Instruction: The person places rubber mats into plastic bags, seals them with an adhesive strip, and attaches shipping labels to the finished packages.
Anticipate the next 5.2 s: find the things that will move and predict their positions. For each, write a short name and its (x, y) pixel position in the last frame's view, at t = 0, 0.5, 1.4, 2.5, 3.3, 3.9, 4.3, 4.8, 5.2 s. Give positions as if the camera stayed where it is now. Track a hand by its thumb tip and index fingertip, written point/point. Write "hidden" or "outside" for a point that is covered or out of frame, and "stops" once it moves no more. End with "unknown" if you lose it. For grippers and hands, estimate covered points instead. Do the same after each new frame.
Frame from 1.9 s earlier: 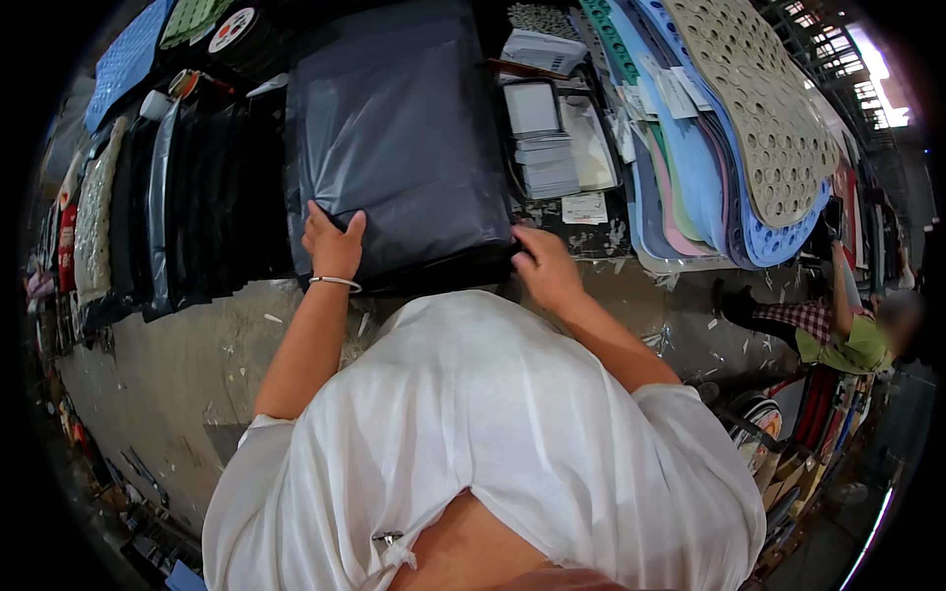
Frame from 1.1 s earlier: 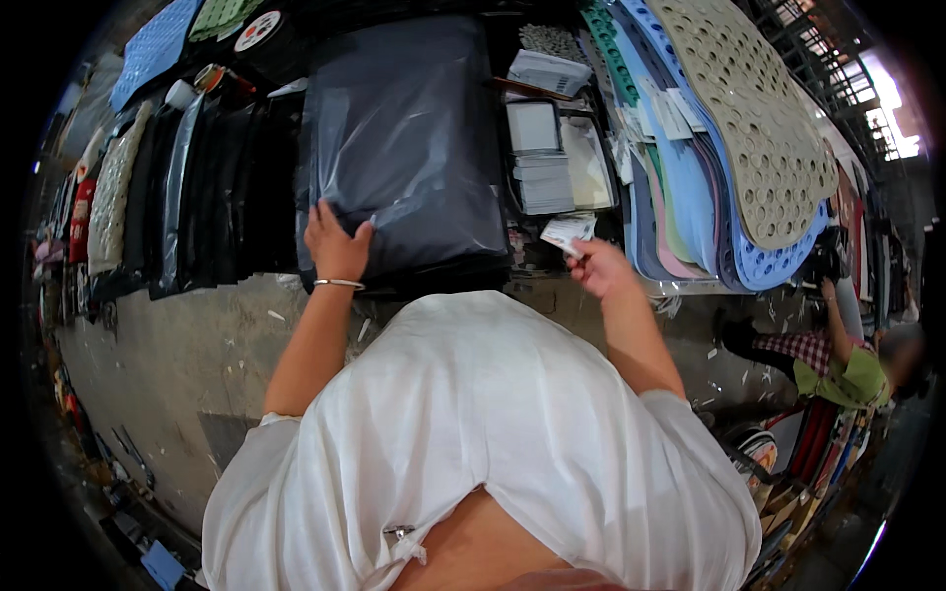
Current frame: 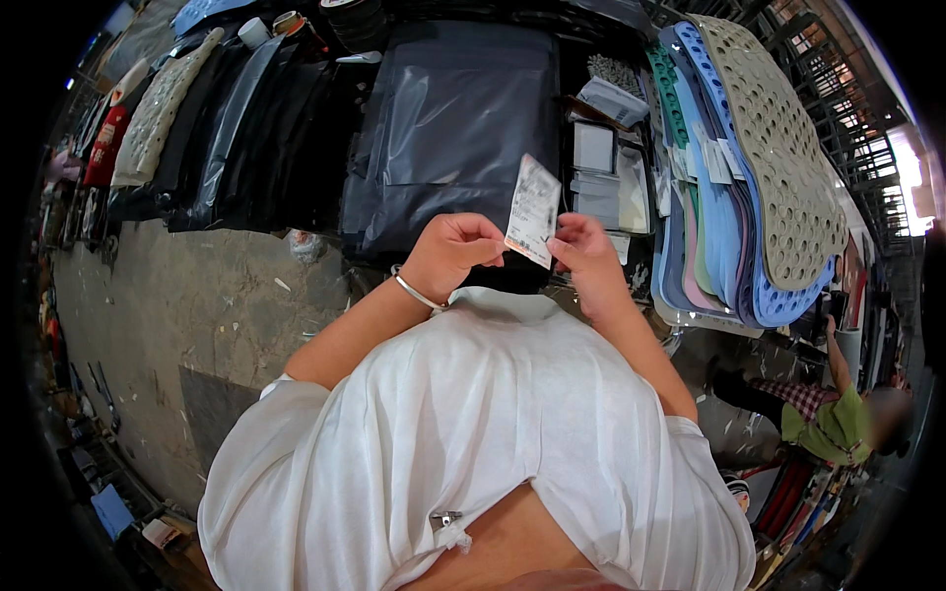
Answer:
white shipping label: (534, 211) (570, 236) (493, 178) hidden hidden hidden hidden hidden hidden
beige perforated rubber mat: (779, 151) (779, 151) (779, 151) (779, 151) (781, 159) (793, 163) (794, 174) (783, 142) (865, 201)
small black and white card: hidden hidden hidden hidden hidden (591, 144) (591, 146) (596, 141) (718, 66)
left hand: (499, 245)/(502, 247) (423, 269)/(419, 273) (414, 184)/(409, 195) unknown
right hand: (554, 237)/(556, 226) (619, 213)/(618, 213) (505, 293)/(497, 258) (741, 268)/(772, 249) (811, 237)/(806, 232) (816, 246)/(811, 237) (812, 250)/(809, 241) (847, 237)/(847, 216) (918, 319)/(924, 298)

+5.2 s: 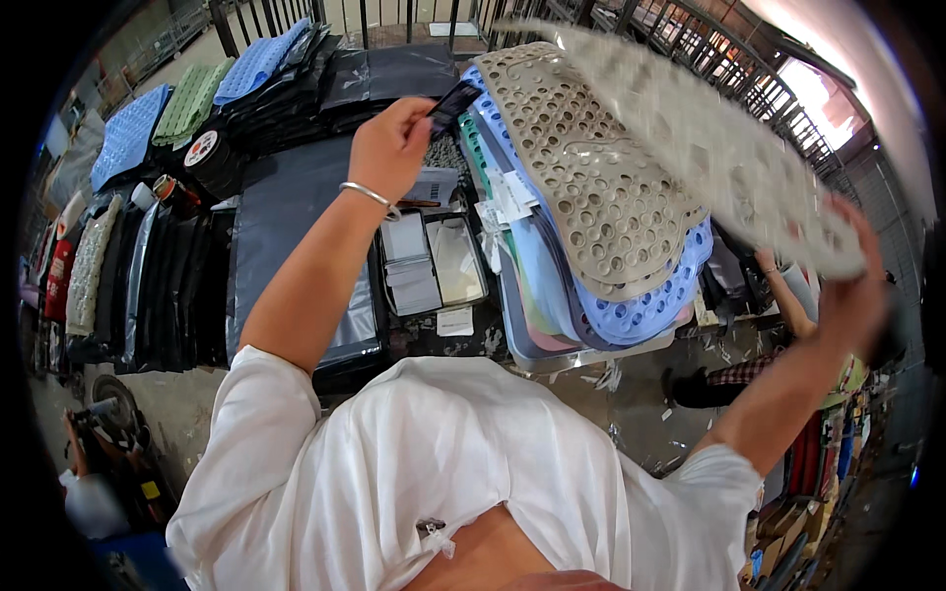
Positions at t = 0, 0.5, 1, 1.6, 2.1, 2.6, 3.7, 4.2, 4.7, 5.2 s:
beige perforated rubber mat: (695, 140) (622, 208) (617, 182) (631, 225) (633, 195) (353, 297) (418, 334) (348, 355) (317, 192) hidden
dark gray plastic mailer bag: (293, 236) (293, 236) (293, 236) (293, 236) (293, 236) (292, 253) (298, 257) (301, 259) (300, 228) (259, 168)
left hand: (432, 125)/(436, 111) (577, 268)/(590, 251) (549, 94)/(545, 96) (544, 256)/(578, 230) (353, 332)/(355, 312) (291, 334)/(293, 323) (351, 368)/(347, 371) (290, 367)/(293, 370) (193, 294)/(204, 298) (86, 270)/(96, 258)
right hand: (840, 231)/(837, 199) (656, 210)/(661, 192) (609, 208)/(612, 196) (668, 283)/(651, 245) (656, 190)/(652, 161) (360, 347)/(366, 320) (318, 258)/(320, 237) (386, 340)/(391, 321) (383, 190)/(378, 191) (370, 61)/(360, 64)

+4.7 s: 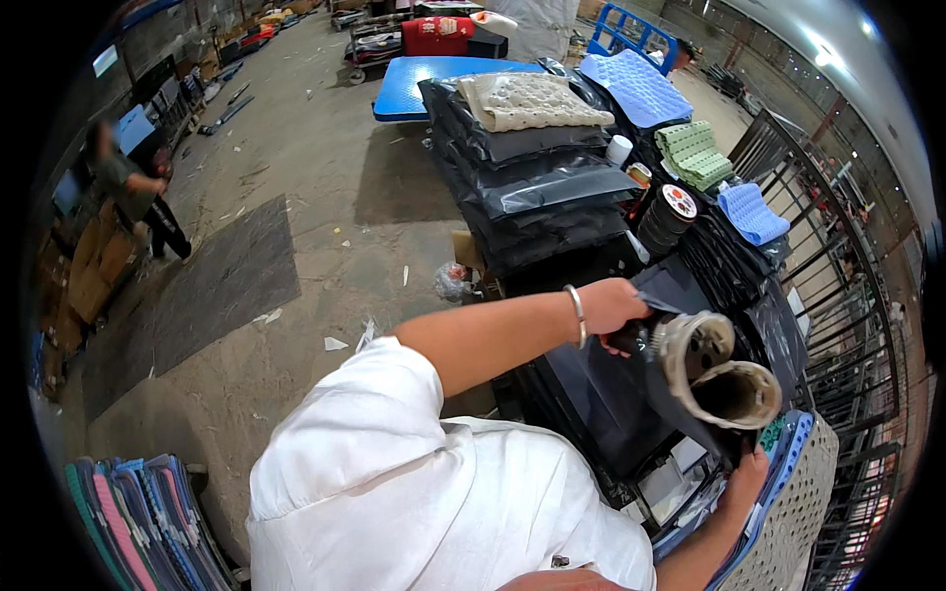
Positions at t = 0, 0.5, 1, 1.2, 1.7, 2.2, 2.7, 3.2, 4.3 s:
dark gray plastic mailer bag: (683, 369) (736, 331) (628, 373) (632, 376) (633, 380) (619, 385) (616, 384) (615, 384) (622, 375)
left hand: (637, 317)/(635, 330) (706, 230)/(715, 244) (502, 383)/(518, 379) (530, 374)/(553, 393) (519, 380)/(534, 400) (512, 379)/(530, 399) (506, 380)/(530, 400) (508, 378)/(530, 395) (559, 379)/(568, 335)
right hand: (746, 442)/(739, 433) (836, 425)/(829, 405) (605, 504)/(613, 498) (593, 506)/(597, 508) (594, 503)/(607, 496) (552, 557)/(556, 554) (589, 507)/(595, 512) (616, 491)/(622, 476) (620, 522)/(622, 531)

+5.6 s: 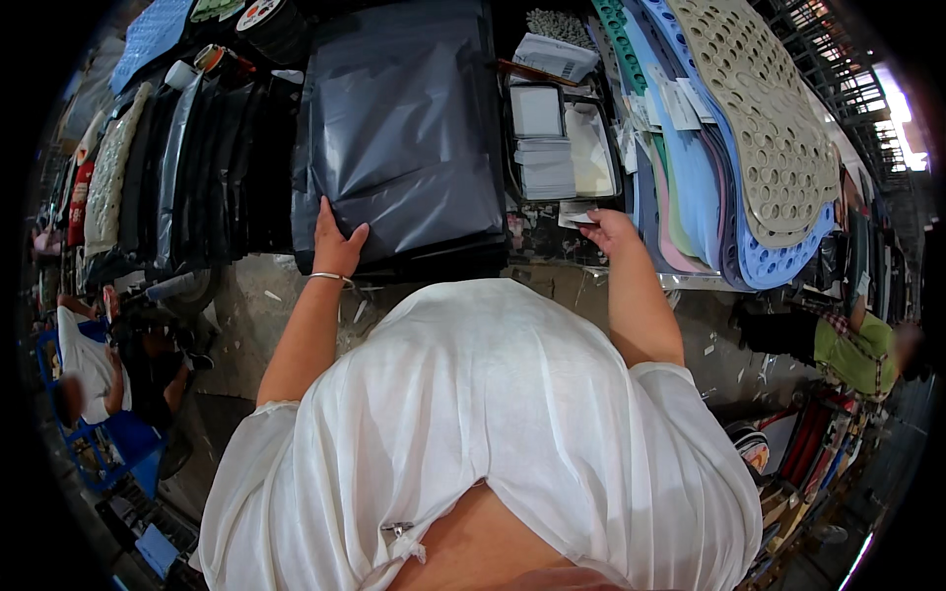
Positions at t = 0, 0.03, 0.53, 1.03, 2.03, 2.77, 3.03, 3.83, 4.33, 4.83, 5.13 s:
dark gray plastic mailer bag: (405, 145) (404, 145) (392, 144) (392, 144) (392, 144) (392, 144) (392, 144) (221, 79) (128, 545) hidden hidden
white shipping label: (576, 214) (577, 213) (493, 187) (471, 189) (337, 244) (477, 179) (417, 177) (268, 83) hidden hidden hidden
label backing paper: hidden hidden hidden hidden hidden (354, 248) (324, 285) hidden hidden hidden hidden
beige perforated rubber mat: (761, 111) (761, 111) (761, 111) (761, 111) (761, 111) (761, 111) (761, 111) (761, 111) (761, 111) (747, 86) (753, 91)
left hand: (363, 227)/(323, 196) (363, 228)/(323, 197) (455, 238)/(458, 238) (431, 237)/(433, 239) (385, 250)/(386, 252) (323, 287)/(322, 290) (310, 311)/(302, 310) (167, 119)/(180, 106) unknown
right hand: (588, 207)/(585, 208) (588, 210)/(585, 210) (495, 232)/(491, 231) (482, 234)/(480, 234) (391, 247)/(387, 238) (519, 150)/(510, 152) (445, 209)/(442, 193) (480, 257)/(468, 222) (560, 266)/(548, 250) (749, 231)/(769, 199) (784, 222)/(782, 213)

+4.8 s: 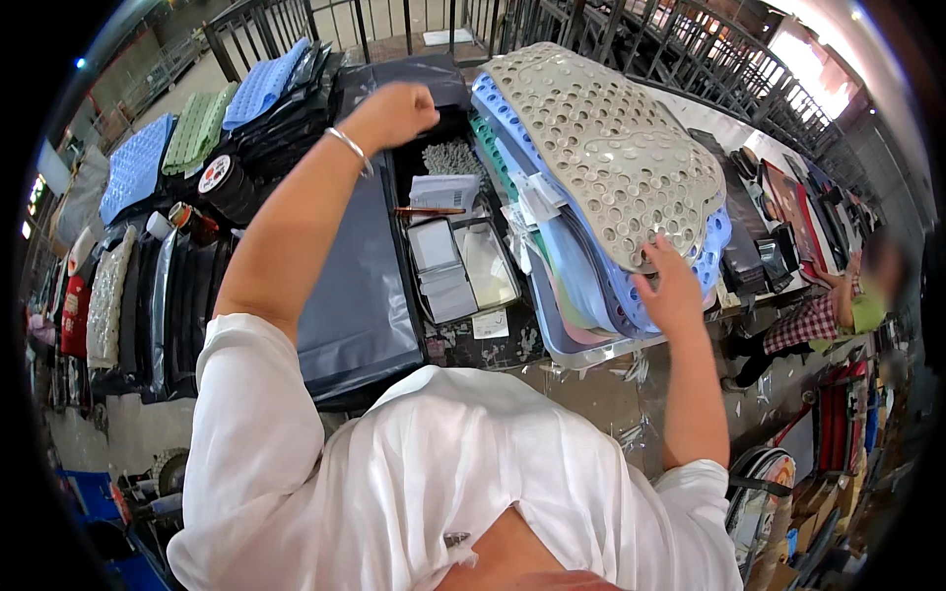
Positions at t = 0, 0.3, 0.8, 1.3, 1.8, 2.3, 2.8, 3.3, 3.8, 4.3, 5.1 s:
beige perforated rubber mat: (609, 148) (619, 149) (636, 178) (636, 178) (636, 183) (633, 182) (604, 127) (665, 79) (623, 195) (639, 199) (629, 203)
small pale card: hidden hidden (487, 261) (487, 261) (488, 275) (486, 274) (492, 228) (510, 81) hidden hidden hidden
left hand: (430, 118)/(422, 115) (441, 262)/(437, 241) (442, 270)/(440, 267) (467, 256)/(464, 252) (470, 271)/(470, 265) (470, 267)/(467, 260) (475, 223)/(471, 223) (488, 102)/(495, 90) (607, 253)/(625, 225) (574, 144)/(580, 131) (493, 313)/(505, 281)
right hand: (641, 283)/(650, 244) (674, 258)/(671, 251) (651, 285)/(655, 256) (650, 267)/(650, 252) (645, 261)/(647, 254) (645, 265)/(647, 254) (687, 181)/(684, 177) (837, 175)/(837, 160) (684, 188)/(681, 175) (618, 217)/(616, 200) (634, 187)/(629, 167)

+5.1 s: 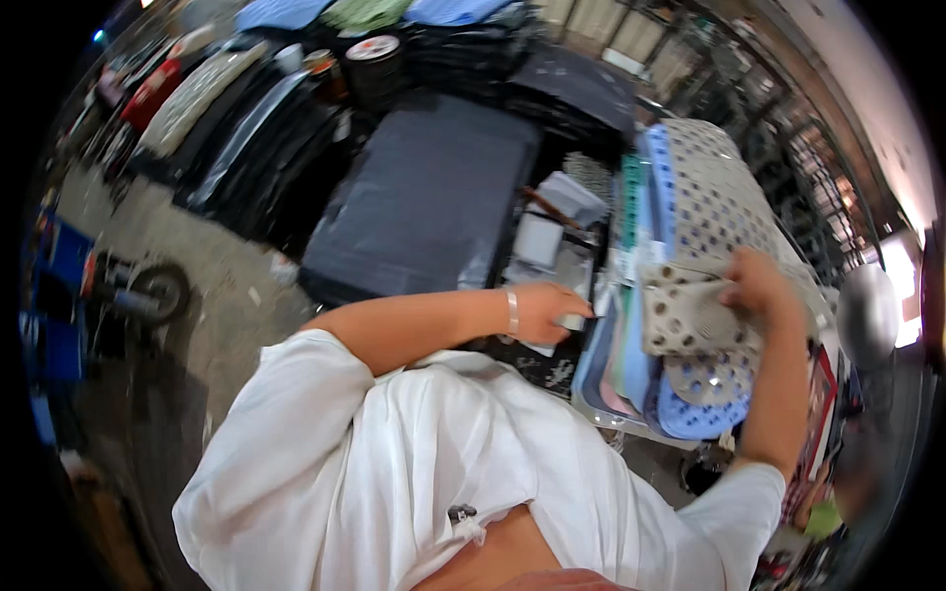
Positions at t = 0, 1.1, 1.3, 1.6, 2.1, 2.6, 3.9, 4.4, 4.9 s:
beige perforated rubber mat: (709, 307) (484, 268) (430, 261) (451, 315) (384, 304) (359, 194) hidden hidden hidden
dark gray plastic mailer bag: (424, 199) (397, 191) (432, 185) (423, 194) (424, 208) (400, 217) (428, 220) (430, 235) (420, 251)
left hand: (555, 332)/(580, 311) (425, 232)/(430, 227) (360, 258)/(354, 234) (410, 294)/(387, 293) (338, 295)/(336, 286) (294, 187)/(316, 182) (335, 311)/(364, 308) (338, 327)/(363, 328) (326, 330)/(354, 332)
right hand: (730, 302)/(735, 282) (453, 304)/(460, 302) (446, 289)/(455, 283) (452, 248)/(457, 242) (437, 319)/(449, 314) (512, 232)/(516, 235) (500, 369)/(505, 365) (499, 371)/(505, 370) (521, 436)/(524, 421)

